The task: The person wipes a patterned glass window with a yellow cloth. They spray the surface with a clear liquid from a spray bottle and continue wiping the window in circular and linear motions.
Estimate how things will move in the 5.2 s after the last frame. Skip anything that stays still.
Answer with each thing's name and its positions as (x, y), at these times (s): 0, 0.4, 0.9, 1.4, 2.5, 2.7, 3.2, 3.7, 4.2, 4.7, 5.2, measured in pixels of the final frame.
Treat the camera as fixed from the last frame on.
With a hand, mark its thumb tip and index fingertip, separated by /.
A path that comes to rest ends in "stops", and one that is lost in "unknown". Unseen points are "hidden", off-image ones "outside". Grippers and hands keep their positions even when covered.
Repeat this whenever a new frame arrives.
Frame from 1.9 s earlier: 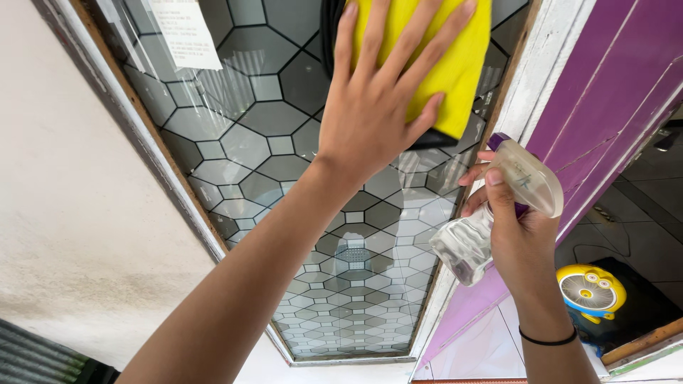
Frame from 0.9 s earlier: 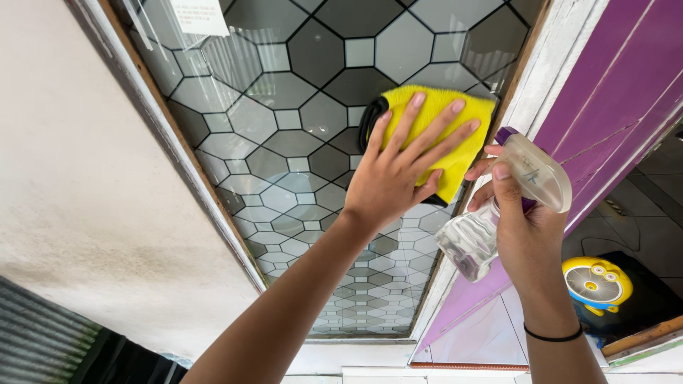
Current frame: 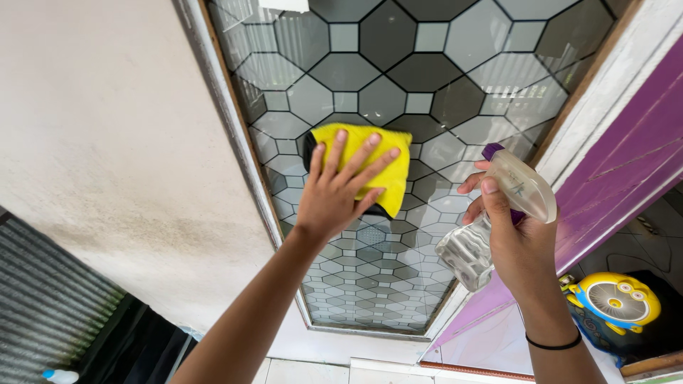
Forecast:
yellow cloth with black trim: (360, 169) (311, 105) (320, 164) (320, 206) (351, 192) (342, 202) (326, 194) (334, 183) (413, 127) (458, 166) (459, 183)
clear spray bottle with purple nozzle: (497, 220) (468, 211) (447, 225) (440, 237) (508, 246) (530, 249) (512, 256) (529, 261) (554, 259) (538, 258) (483, 234)
left hand: (385, 190)/(395, 152) (355, 128)/(344, 77) (356, 183)/(348, 143) (345, 224)/(345, 192) (376, 213)/(384, 182) (366, 221)/(374, 190) (348, 212)/(351, 182) (359, 202)/(363, 168) (441, 155)/(457, 107) (477, 193)/(502, 155) (455, 218)/(475, 182)
right hand: (485, 179)/(476, 169) (454, 173)/(445, 164) (431, 189)/(423, 175) (424, 204)/(418, 191) (499, 207)/(488, 194) (524, 209)/(513, 196) (497, 218)/(488, 210) (523, 221)/(514, 213) (552, 221)/(544, 211) (534, 222)/(527, 210) (477, 203)/(472, 188)

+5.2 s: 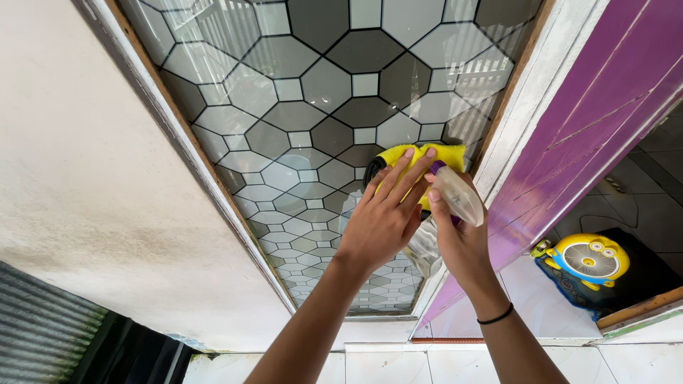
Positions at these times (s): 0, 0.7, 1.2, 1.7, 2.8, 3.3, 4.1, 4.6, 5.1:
yellow cloth with black trim: (418, 173) (417, 183) (426, 185) (437, 125) (323, 196) (250, 116) (275, 194) (355, 150) (378, 199)
clear spray bottle with purple nozzle: (443, 221) (435, 220) (332, 258) (278, 278) (238, 284) (221, 285) (223, 280) (246, 282) (272, 273)
left hand: (417, 207)/(432, 171) (448, 254)/(421, 188) (347, 250)/(340, 225) (284, 266)/(288, 244) (244, 272)/(247, 251) (229, 272)/(231, 253) (234, 268)/(234, 247) (254, 271)/(256, 247) (285, 265)/(283, 235)
right hand: (434, 192)/(430, 177) (421, 203)/(426, 172) (391, 214)/(414, 169) (387, 155)/(403, 105) (302, 227)/(283, 200) (233, 162)/(201, 121) (267, 225)/(230, 205) (328, 189)/(316, 149) (353, 228)/(335, 205)

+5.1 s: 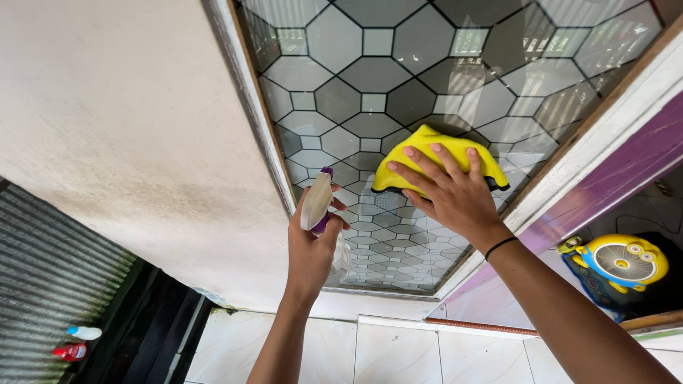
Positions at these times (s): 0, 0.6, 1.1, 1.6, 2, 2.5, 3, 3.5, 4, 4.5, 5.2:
yellow cloth with black trim: (440, 165) (548, 99) (518, 156) (474, 205) (462, 211) (414, 196) (370, 163) (351, 171) (382, 171) (377, 90) (355, 158)
clear spray bottle with purple nozzle: (326, 227) (349, 239) (346, 245) (335, 262) (368, 266) (318, 272) (299, 272) (295, 249) (289, 221) (297, 212) (317, 229)
left hand: (339, 221)/(339, 189) (363, 234)/(365, 206) (360, 240)/(360, 213) (353, 265)/(341, 229) (383, 276)/(379, 246) (332, 268)/(333, 244) (312, 267)/(312, 245) (302, 247)/(306, 222) (296, 221)/(301, 193) (304, 211)/(310, 184) (326, 227)/(330, 207)
right hand: (406, 193)/(392, 166) (476, 136)/(509, 81) (461, 175)/(500, 133) (440, 226)/(450, 194) (435, 238)/(438, 204) (400, 222)/(380, 195) (348, 193)/(331, 166) (332, 196)/(311, 173) (359, 199)/(342, 173) (337, 118)/(333, 70) (328, 182)/(318, 154)

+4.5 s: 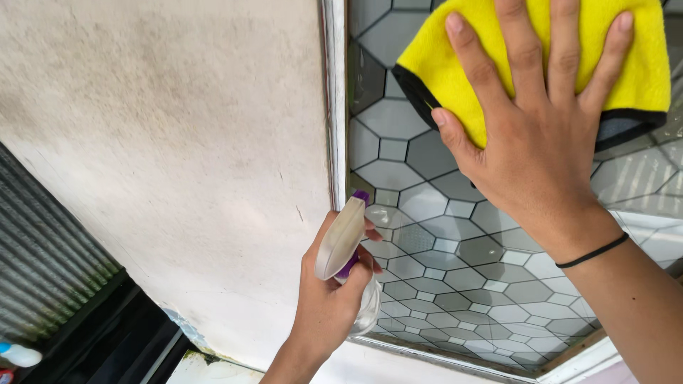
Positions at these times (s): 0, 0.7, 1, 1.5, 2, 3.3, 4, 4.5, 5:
yellow cloth with black trim: (534, 59) (455, 188) (452, 190) (454, 141) (434, 189) (469, 203) (469, 194) (509, 98) (562, 173)
clear spray bottle with purple nozzle: (351, 267) (374, 299) (378, 295) (369, 295) (362, 287) (424, 235) (526, 249) outside hidden
left hand: (364, 267)/(377, 223) (389, 297)/(399, 265) (393, 296)/(404, 263) (380, 297)/(393, 257) (376, 280)/(385, 251) (460, 209)/(449, 168) (479, 224)/(473, 155) (577, 140)/(612, 47) (617, 222)/(674, 153)
right hand: (440, 116)/(453, 25) (398, 225)/(395, 177) (397, 228)/(394, 181) (393, 180)/(389, 122) (387, 225)/(380, 180) (445, 247)/(470, 189) (503, 246)/(528, 189) outside outside

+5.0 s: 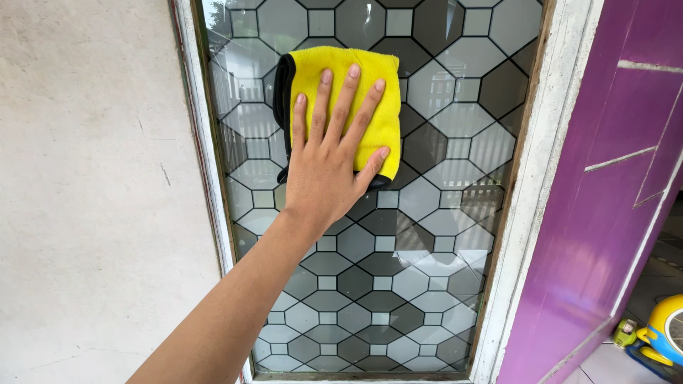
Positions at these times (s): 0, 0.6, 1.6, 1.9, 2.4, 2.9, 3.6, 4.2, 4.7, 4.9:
yellow cloth with black trim: (338, 115) (343, 140) (384, 156) (361, 224) (319, 239) (375, 119) (431, 155) (433, 131) (440, 132) (442, 154)
clear spray bottle with purple nozzle: hidden hidden (563, 220) (570, 230) (570, 259) (586, 285) outside outside outside outside
left hand: (387, 148)/(380, 85) (388, 174)/(384, 116) (424, 193)/(432, 135) (394, 255)/(403, 206) (353, 267)/(356, 221) (422, 148)/(418, 85) (470, 195)/(478, 137) (467, 169)/(475, 109) (477, 170)/(485, 111) (476, 195)/(486, 136)
right hand: (560, 231)/(534, 232) (610, 264)/(576, 251) (543, 148)/(529, 153) (536, 152)/(527, 167) (524, 179)/(514, 186) (553, 227)/(549, 226) (532, 366)/(531, 351) outside outside (549, 353)/(552, 336)

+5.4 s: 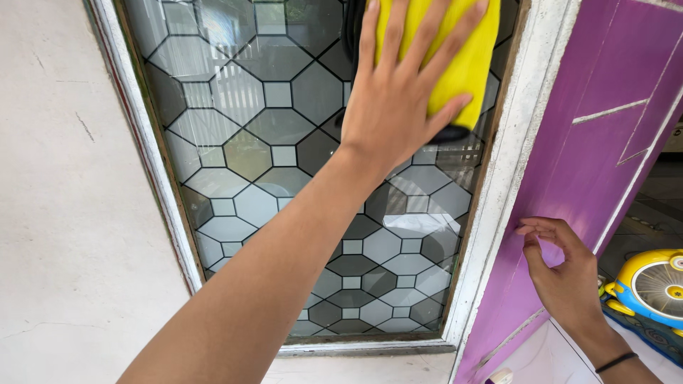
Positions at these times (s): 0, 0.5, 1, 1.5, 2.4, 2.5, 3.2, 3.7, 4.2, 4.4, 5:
yellow cloth with black trim: (424, 53) (457, 88) (453, 128) (441, 38) (368, 56) (353, 26) (257, 92) (226, 18) (227, 76) (237, 118) (265, 203)
left hand: (467, 94)/(477, 7) (489, 138)/(512, 59) (391, 184)/(401, 145) (257, 174)/(264, 136) (209, 160)/(218, 127) (206, 161)/(216, 135) (164, 141)/(173, 114) (142, 146)/(153, 114) (143, 182)/(150, 152) (158, 199)/(166, 173) (182, 244)/(190, 218)
right hand: (529, 243)/(525, 224) (517, 190)/(530, 156) (415, 153)/(444, 95) (391, 76)/(412, 5) (322, 115)/(314, 44) (301, 81)/(296, 3) (232, 162)/(182, 103) (206, 86)/(146, 5) (199, 134)/(160, 64) (215, 178)/(171, 119) (250, 252)/(210, 214)

